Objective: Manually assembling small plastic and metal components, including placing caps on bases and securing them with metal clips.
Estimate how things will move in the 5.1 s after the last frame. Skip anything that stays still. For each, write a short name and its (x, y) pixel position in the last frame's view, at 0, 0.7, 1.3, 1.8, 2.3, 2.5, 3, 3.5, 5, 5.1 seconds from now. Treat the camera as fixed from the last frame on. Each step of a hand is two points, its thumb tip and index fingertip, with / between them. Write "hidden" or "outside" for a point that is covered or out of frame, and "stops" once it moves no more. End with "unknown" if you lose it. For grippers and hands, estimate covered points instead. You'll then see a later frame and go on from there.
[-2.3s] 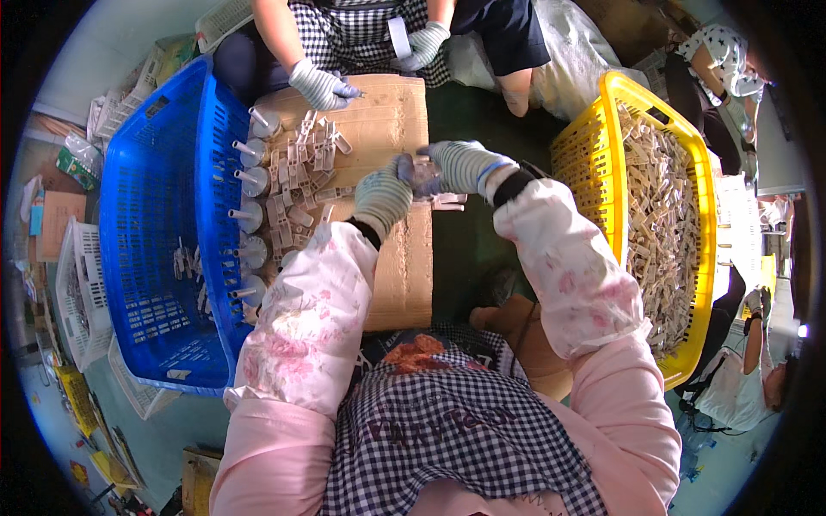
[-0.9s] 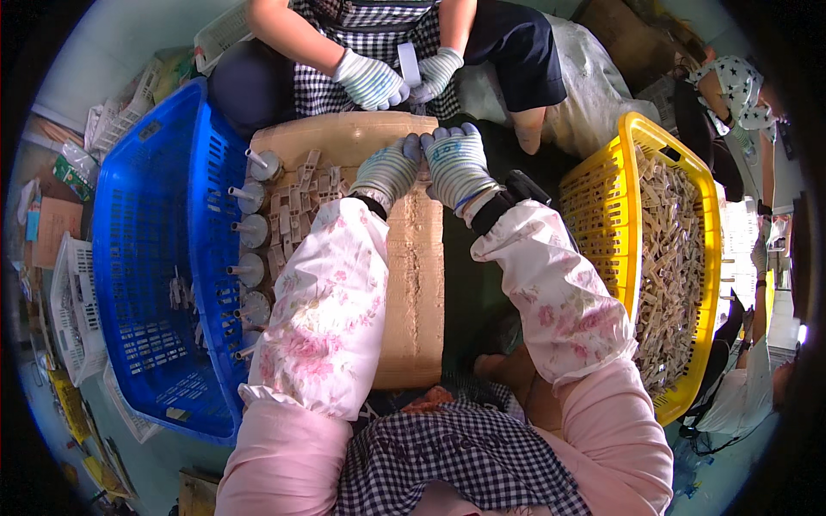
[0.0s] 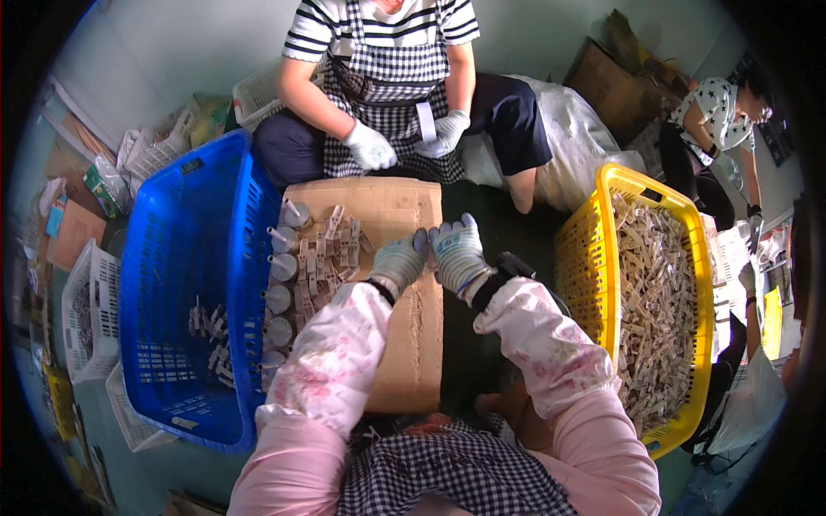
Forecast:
bundle of translucent plastic clips: (431, 258) (445, 341) (446, 340) (452, 333) (431, 338) (423, 332) (297, 261) (201, 346) hidden hidden
left hand: (423, 235)/(417, 244) (422, 320)/(415, 332) (422, 314)/(414, 330) (422, 307)/(416, 323) (425, 327)/(415, 316) (421, 313)/(410, 305) (279, 270)/(308, 301) (209, 303)/(211, 302) (417, 225)/(420, 244) (412, 229)/(416, 247)
right hand: (440, 267)/(437, 238) (427, 269)/(441, 223) (434, 314)/(438, 315) (439, 405)/(428, 396) (432, 345)/(425, 310) (425, 350)/(416, 313) (475, 352)/(481, 320) (466, 345)/(473, 310) (453, 357)/(482, 322) (456, 344)/(488, 314)

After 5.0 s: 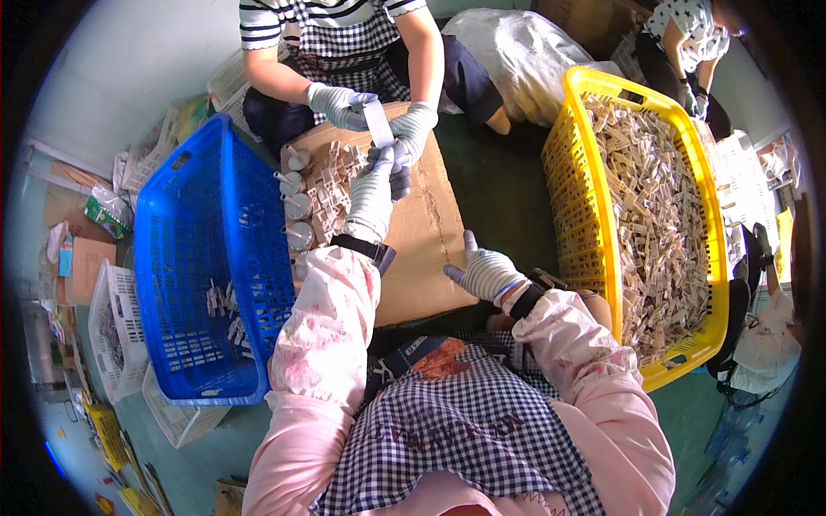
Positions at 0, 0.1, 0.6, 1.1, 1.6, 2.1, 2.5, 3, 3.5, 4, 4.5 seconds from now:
translucent plastic clip: (338, 251) (338, 251) (338, 251) (338, 251) (338, 251) (338, 251) (338, 251) (338, 251) (338, 251) (353, 246) (381, 278)
left hand: (387, 148)/(395, 165) (382, 152)/(390, 168) (438, 300)/(444, 305) (436, 305)/(439, 308) (369, 249)/(368, 268) (452, 301)/(460, 308) (443, 300)/(449, 300) (447, 299)/(451, 301) (450, 299)/(456, 306) (458, 304)/(462, 301) (448, 298)/(454, 301)
right hand: (448, 270)/(474, 234) (450, 258)/(480, 227) (461, 238)/(461, 250) (456, 249)/(452, 246) (451, 243)/(446, 243) (454, 243)/(451, 236) (455, 245)/(450, 237) (450, 248)/(448, 240) (404, 257)/(411, 221) (374, 235)/(357, 223) (396, 275)/(392, 261)

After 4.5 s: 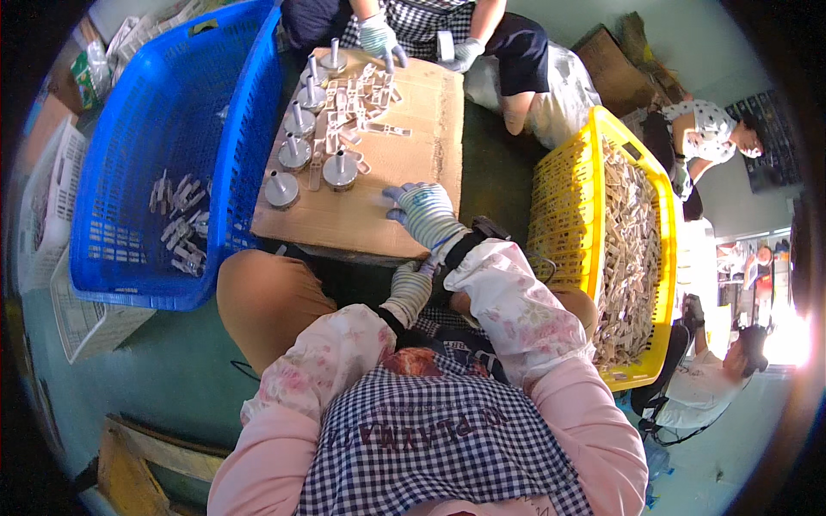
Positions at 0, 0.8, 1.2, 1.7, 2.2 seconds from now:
translucent plastic clip: (392, 200) (482, 192) (464, 219) (452, 232) (444, 237)
right hand: (393, 211)/(393, 197) (479, 195)/(477, 185) (458, 225)/(480, 192) (452, 230)/(463, 220) (443, 234)/(456, 229)

